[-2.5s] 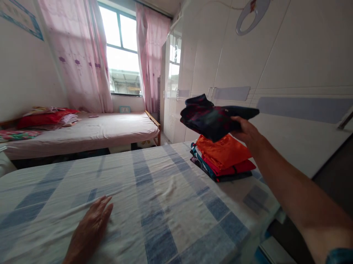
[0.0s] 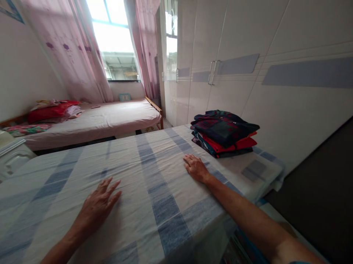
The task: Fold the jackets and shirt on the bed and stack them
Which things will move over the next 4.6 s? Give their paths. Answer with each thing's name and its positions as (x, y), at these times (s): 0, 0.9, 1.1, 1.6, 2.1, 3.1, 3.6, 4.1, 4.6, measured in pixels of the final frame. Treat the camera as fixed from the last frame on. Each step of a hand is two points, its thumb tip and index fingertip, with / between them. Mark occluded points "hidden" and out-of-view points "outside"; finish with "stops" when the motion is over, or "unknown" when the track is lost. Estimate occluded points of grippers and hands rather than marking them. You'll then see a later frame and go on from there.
dark plaid shirt: (225, 127) (225, 127) (225, 127) (225, 127) (225, 127) (225, 127) (225, 127) (217, 127) (215, 131)
right hand: (185, 164)/(182, 159) (264, 163)/(263, 160) (226, 160)/(221, 157) (183, 163)/(179, 158) (183, 164)/(180, 159) (183, 164)/(180, 160) (183, 163)/(180, 160) (221, 126)/(220, 120) (223, 129)/(224, 126)

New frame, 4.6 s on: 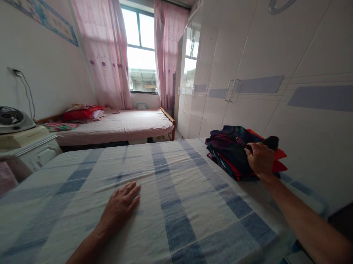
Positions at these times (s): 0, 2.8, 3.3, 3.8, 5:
dark plaid shirt: (236, 149) hidden (75, 184) (15, 227) (15, 227)
orange jacket: (279, 155) (279, 155) (279, 155) (279, 155) (180, 162)
right hand: (245, 148)/(246, 145) (204, 169)/(200, 169) (204, 170)/(200, 169) (206, 164)/(202, 163) (176, 181)/(180, 179)

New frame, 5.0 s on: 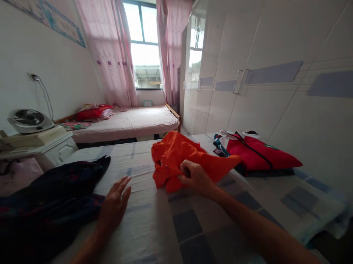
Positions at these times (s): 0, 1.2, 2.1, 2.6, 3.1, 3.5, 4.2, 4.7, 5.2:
orange jacket: (185, 158) (187, 179) hidden hidden outside (64, 195) stops
left hand: (130, 188)/(132, 178) (173, 196)/(167, 197) unknown
right hand: (182, 176)/(185, 174) (217, 155)/(215, 157) (204, 162)/(204, 164) (201, 165)/(200, 167) (197, 170)/(197, 173) (198, 171)/(197, 174) (244, 149)/(245, 147) (251, 152)/(257, 149) (250, 153)/(253, 151)

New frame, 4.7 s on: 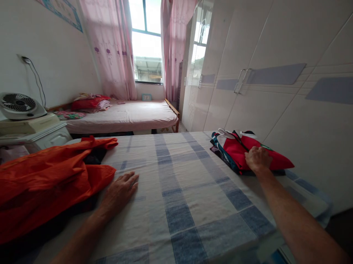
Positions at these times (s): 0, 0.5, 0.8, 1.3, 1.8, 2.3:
red and white jacket: (251, 152) (249, 151) (250, 152) (253, 152) (244, 148) (195, 171)
right hand: (247, 151)/(253, 149) (246, 152)/(249, 151) (245, 153)/(248, 154) (241, 147)/(246, 147) (235, 145)/(234, 144) (170, 173)/(170, 175)

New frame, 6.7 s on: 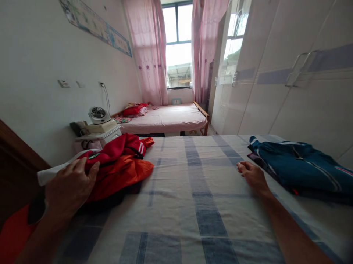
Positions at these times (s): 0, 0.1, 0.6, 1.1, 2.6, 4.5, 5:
teal varsity jacket: (301, 167) (301, 167) (298, 163) (300, 162) (215, 186) hidden hidden
right hand: (239, 164)/(238, 166) (244, 161)/(242, 161) (305, 167)/(322, 171) (313, 158)/(316, 160) (274, 168)/(270, 167) (258, 170)/(255, 170) (253, 173)/(250, 173)

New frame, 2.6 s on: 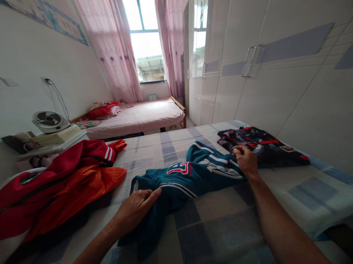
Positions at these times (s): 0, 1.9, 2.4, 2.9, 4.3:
teal varsity jacket: (182, 180) hidden hidden (58, 177) (58, 177)
black jacket with red and grey pattern: (264, 148) (264, 148) (264, 148) (264, 148) (165, 157)
right hand: (235, 149)/(233, 149) (224, 154)/(222, 154) (221, 157)/(219, 157) (227, 152)/(225, 152) (191, 157)/(190, 158)

